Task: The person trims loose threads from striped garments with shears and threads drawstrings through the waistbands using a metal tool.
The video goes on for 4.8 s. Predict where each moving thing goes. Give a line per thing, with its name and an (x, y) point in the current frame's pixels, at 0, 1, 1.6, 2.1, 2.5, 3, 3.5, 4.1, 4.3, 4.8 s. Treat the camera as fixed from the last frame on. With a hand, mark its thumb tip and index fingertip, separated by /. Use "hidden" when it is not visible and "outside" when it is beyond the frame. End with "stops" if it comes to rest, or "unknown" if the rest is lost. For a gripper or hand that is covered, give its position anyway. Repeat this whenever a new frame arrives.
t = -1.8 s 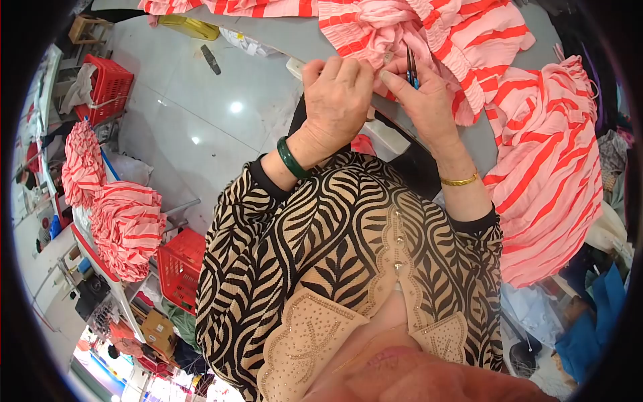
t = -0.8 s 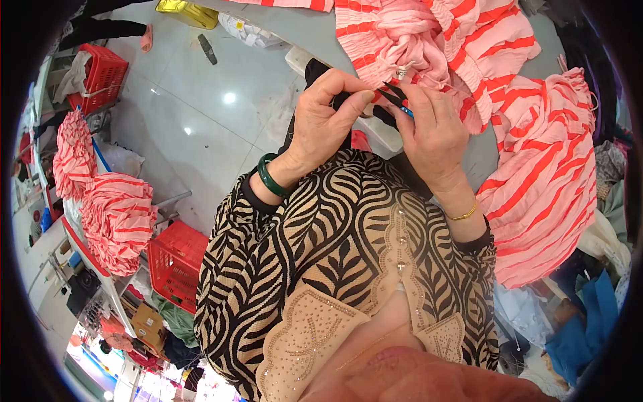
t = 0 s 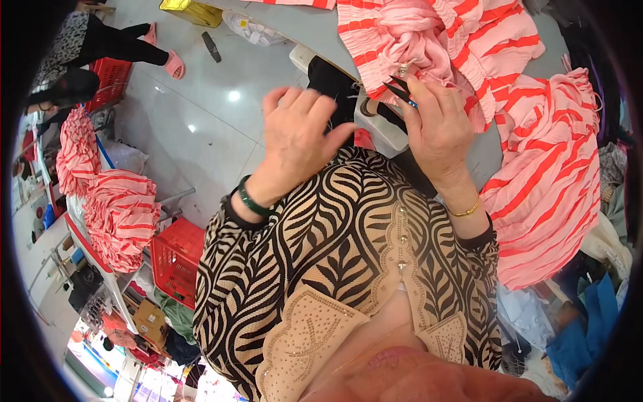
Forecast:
blue thread snips: (406, 96) (387, 106) (407, 101) (436, 73) (441, 77) (415, 115) (384, 110) (380, 106) (383, 109) (414, 102)
left hand: (345, 124)/(331, 112) (367, 110)/(360, 110) (348, 98)/(342, 95) (358, 101)/(358, 105) (357, 108)/(349, 73) (354, 108)/(350, 101) (360, 107)/(358, 105) (357, 103)/(356, 102) (354, 101)/(354, 99) (312, 102)/(304, 78)
right hand: (407, 101)/(412, 79) (394, 111)/(394, 88) (398, 102)/(407, 79) (403, 70)/(408, 66) (412, 73)/(416, 75) (400, 118)/(420, 89) (394, 115)/(396, 96) (390, 110)/(391, 91) (393, 113)/(394, 93) (403, 106)/(413, 81)

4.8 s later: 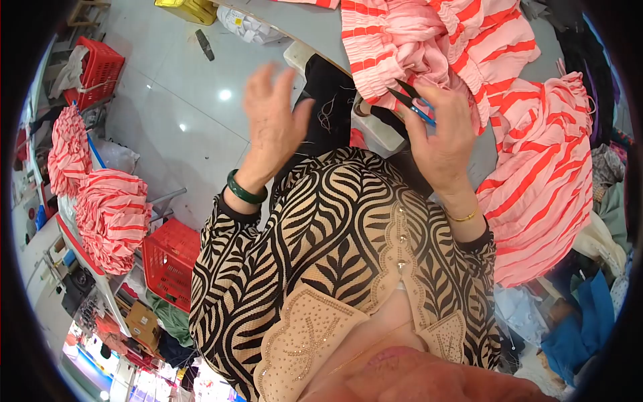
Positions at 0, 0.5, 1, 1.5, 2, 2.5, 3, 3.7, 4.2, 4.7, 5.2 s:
pink and red striped garment: (438, 48) (459, 54) (468, 47) (449, 48) (457, 48) (447, 51) (449, 48) (448, 51) (451, 49) (446, 49) (452, 49)
blue thread snips: (416, 105) (418, 125) (475, 116) (467, 95) (468, 94) (468, 94) (468, 95) (469, 97) (468, 97) (474, 106) (475, 107)
left hand: (312, 102)/(306, 78) (375, 66)/(409, 62) (373, 42)/(388, 32) (419, 66)/(438, 58) (429, 64)/(426, 62) (390, 103)/(396, 95) (408, 89)/(409, 84) (413, 83)/(418, 75) (414, 78)/(412, 76) (398, 118)/(391, 110) (395, 89)/(389, 89)
right hand: (405, 109)/(417, 84) (412, 128)/(422, 100) (458, 110)/(465, 95) (453, 91)/(458, 93) (456, 90)/(460, 92) (456, 91)/(461, 92) (454, 90)/(462, 93) (455, 91)/(461, 93) stops

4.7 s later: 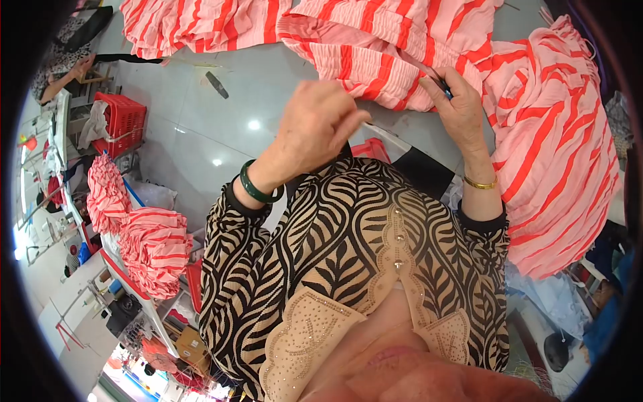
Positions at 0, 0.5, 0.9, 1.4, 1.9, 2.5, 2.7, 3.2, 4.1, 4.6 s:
pink and red striped garment: (397, 40) (395, 39) (394, 38) (403, 41) (394, 38) (382, 40) (380, 37) (378, 37) (394, 38) (390, 22)
blue thread snips: (444, 87) (444, 87) (444, 88) (443, 88) (441, 88) (391, 120) (384, 110) (369, 97) (407, 103) (447, 54)
left hand: (358, 122)/(348, 117) (346, 97)/(343, 98) (359, 93)/(352, 90) (339, 164)/(334, 163) (335, 84)/(338, 74) (347, 94)/(351, 87) (357, 104)/(360, 102) (359, 112)/(359, 109) (332, 140)/(327, 130) (315, 143)/(306, 141)
right hand: (422, 82)/(433, 81) (423, 81)/(433, 80) (423, 81)/(434, 79) (422, 82)/(432, 78) (424, 81)/(434, 78) (381, 132)/(391, 100) (382, 117)/(393, 85) (391, 105)/(387, 76) (403, 104)/(405, 80) (424, 49)/(433, 52)

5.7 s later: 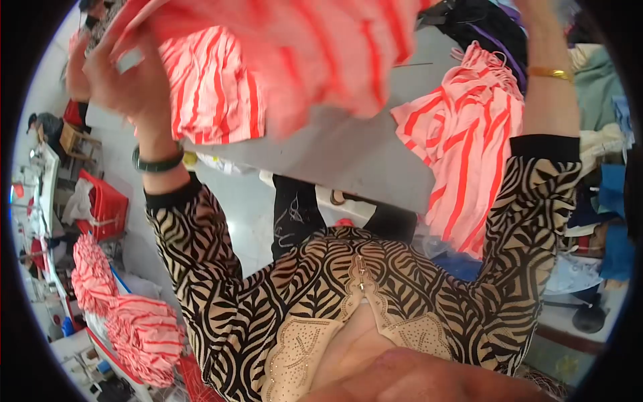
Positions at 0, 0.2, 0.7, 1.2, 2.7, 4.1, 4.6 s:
pink and red striped garment: (301, 50) (291, 97) (297, 122) (298, 121) (270, 129) (347, 107) (359, 151)
thin metal threading tool: (413, 64) (413, 64) (413, 64) (413, 64) hidden (480, 62) (442, 126)
left hand: (156, 21)/(142, 26) (178, 76)/(183, 64) (204, 123)/(205, 94) (300, 166)/(290, 142) (311, 159)/(296, 144) outside (406, 117)/(426, 55)
right hand: outside (406, 30)/(411, 20) (408, 55)/(417, 47) (374, 85)/(378, 82) (421, 57)/(428, 56) (471, 54)/(465, 52) (448, 139)/(453, 142)

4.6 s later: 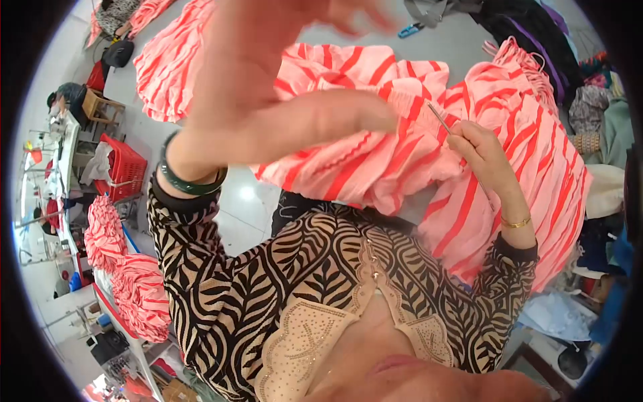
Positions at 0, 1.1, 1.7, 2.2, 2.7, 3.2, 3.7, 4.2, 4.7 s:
pink and red striped garment: (352, 141) (351, 131) (335, 140) (326, 146) (343, 148) (332, 140) (332, 152) (296, 117) (294, 126)
thin metal threading tool: (445, 125) (429, 138) (391, 187) (423, 135) (418, 145) (360, 209) (384, 210) (380, 211) (374, 212)
left hand: (361, 118)/(379, 41) (336, 125)/(338, 121) (294, 177)/(299, 169) (327, 216)/(341, 209) (319, 199)/(329, 196) (369, 217)/(369, 210) (346, 202)/(346, 204) (336, 203)/(328, 192) (336, 223)/(336, 212)
right hand: (451, 140)/(458, 144) (440, 146)/(447, 153) (400, 190)/(410, 195) (414, 157)/(421, 154) (413, 160)/(420, 157) (372, 213)/(376, 205) (394, 221)/(400, 210) (350, 192)/(353, 176) (383, 216)/(368, 181)

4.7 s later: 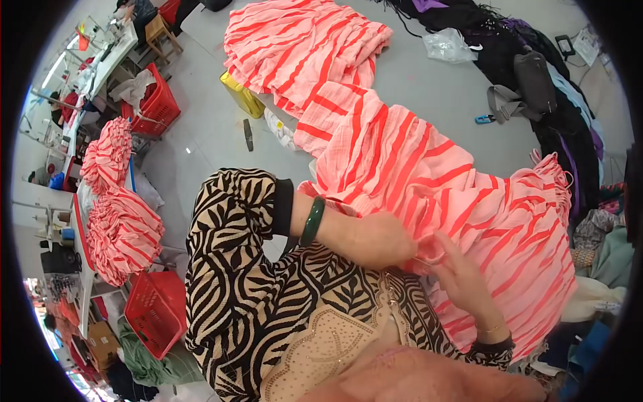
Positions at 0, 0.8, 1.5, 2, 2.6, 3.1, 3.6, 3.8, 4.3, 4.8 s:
pink and red striped garment: (392, 166) (397, 173) (404, 169) (445, 184) (434, 161) (413, 154) (392, 148) (390, 152) (398, 161) (402, 157)
thin metal threading tool: (427, 262) (432, 254) (426, 247) hidden hidden hidden hidden hidden hidden hidden
pink and red striped drawstring: hidden hidden hidden hidden hidden hidden (420, 7) (540, 118) (513, 196) (492, 161)
left hand: (390, 260)/(394, 251) (383, 236)/(390, 235) (399, 258)/(408, 249) (464, 182)/(483, 165) (447, 180)/(442, 171) unknown
right hand: (434, 267)/(433, 237) (446, 275)/(449, 273) (420, 255)/(436, 239) (496, 135)/(489, 125) (547, 165)/(549, 169) unknown

